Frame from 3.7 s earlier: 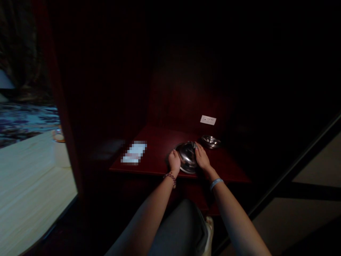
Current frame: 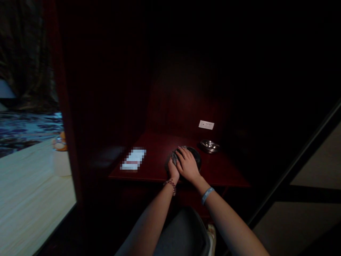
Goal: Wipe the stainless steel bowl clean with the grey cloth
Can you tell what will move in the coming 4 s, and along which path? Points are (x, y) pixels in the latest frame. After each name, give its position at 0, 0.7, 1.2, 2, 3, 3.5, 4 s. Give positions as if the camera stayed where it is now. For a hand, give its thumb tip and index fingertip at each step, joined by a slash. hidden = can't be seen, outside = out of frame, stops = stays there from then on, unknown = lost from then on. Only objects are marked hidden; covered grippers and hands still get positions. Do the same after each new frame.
stainless steel bowl: (188, 161) (185, 161) (186, 161) (185, 163) (187, 160) (184, 157) (180, 154)
grey cloth: (178, 154) (187, 149) (198, 158) (181, 150) (208, 162) (200, 162) (198, 165)
left hand: (175, 159)/(178, 157) (173, 156)/(178, 161) (173, 155)/(177, 161) (173, 156)/(177, 159) (172, 153)/(175, 160) (168, 153)/(173, 159) (164, 154)/(169, 158)
right hand: (178, 161)/(176, 152) (185, 151)/(184, 145) (200, 160)/(200, 154) (179, 151)/(178, 147) (214, 161)/(210, 158) (205, 157)/(195, 156) (201, 158)/(195, 158)

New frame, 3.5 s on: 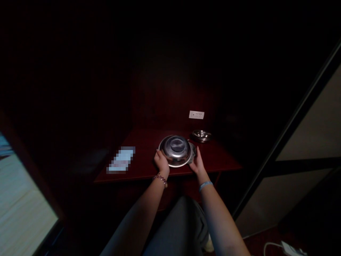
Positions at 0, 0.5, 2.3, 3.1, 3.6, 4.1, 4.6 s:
stainless steel bowl: (175, 150) (171, 148) (175, 148) (180, 146) (184, 145) (181, 145) (182, 147)
left hand: (158, 149)/(164, 153) (153, 150)/(160, 154) (159, 149)/(163, 147) (167, 147)/(172, 147) stops
right hand: (197, 147)/(187, 147) (192, 149)/(187, 150) (189, 151)/(188, 149) (190, 150)/(188, 147) stops

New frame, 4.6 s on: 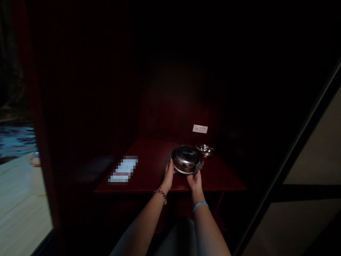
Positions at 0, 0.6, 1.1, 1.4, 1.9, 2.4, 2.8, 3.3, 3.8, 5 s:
stainless steel bowl: (185, 159) (182, 162) (181, 160) (178, 152) (181, 143) (178, 147) (181, 151) (180, 151) (181, 156) (179, 145)
grey cloth: (199, 166) (198, 162) (197, 158) (192, 149) (192, 148) (190, 150) (194, 151) (194, 151) (195, 151) (187, 151)
left hand: (173, 159)/(176, 159) (168, 159)/(172, 161) (174, 149)/(174, 151) (168, 142)/(172, 142) (169, 145)/(174, 144) (167, 145)/(170, 146) (170, 146)/(172, 148) (168, 147)/(171, 149) (172, 148)/(174, 150) (168, 149)/(172, 147)
right hand: (196, 163)/(193, 160) (196, 161)/(192, 160) (193, 154)/(189, 155) (190, 147)/(186, 147) (190, 146)/(187, 144) (189, 149)/(185, 148) (194, 150)/(189, 148) (193, 150)/(189, 147) (194, 149)/(190, 148) (186, 151)/(185, 150)

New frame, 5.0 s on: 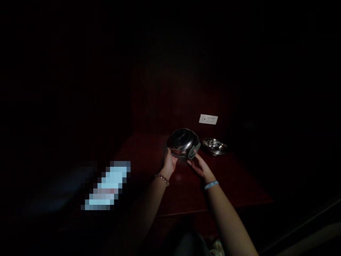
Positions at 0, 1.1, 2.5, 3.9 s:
stainless steel bowl: (183, 143) (186, 153) (187, 152) (184, 149)
grey cloth: (194, 151) hidden (205, 151) (201, 150)

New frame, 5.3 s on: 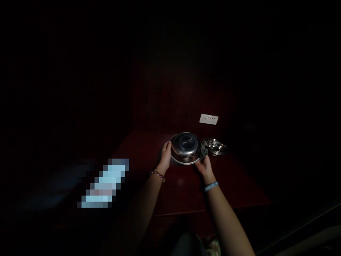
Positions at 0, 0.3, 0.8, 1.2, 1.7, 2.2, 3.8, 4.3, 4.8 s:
stainless steel bowl: (186, 148) (188, 143) (182, 149) (182, 151) (183, 154) (179, 154) (180, 155) (180, 150) (180, 146)
grey cloth: hidden (204, 149) (200, 149) (206, 145) (198, 144) (183, 143) (177, 150) (174, 144) (192, 138)
left hand: (171, 142)/(174, 141) (172, 144)/(178, 142) (166, 145)/(170, 145) (167, 145)/(171, 148) stops

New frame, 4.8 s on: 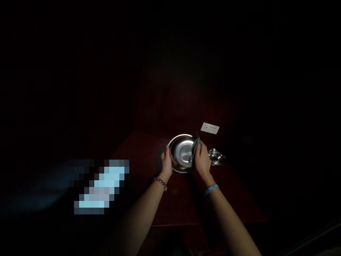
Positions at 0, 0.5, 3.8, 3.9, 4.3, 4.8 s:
stainless steel bowl: (182, 153) (180, 151) (184, 167) (184, 169) (184, 171) (182, 173)
grey cloth: (196, 146) (193, 162) (197, 182) stops
left hand: (169, 146)/(173, 149) (163, 147)/(171, 147) (168, 169)/(171, 168) (168, 169)/(171, 168) (164, 168)/(170, 166) (163, 168)/(169, 166)
right hand: (198, 147)/(198, 142) (197, 157)/(190, 154) (202, 175)/(195, 170) (202, 175)/(195, 170) (204, 176)/(196, 172) (204, 177)/(196, 171)

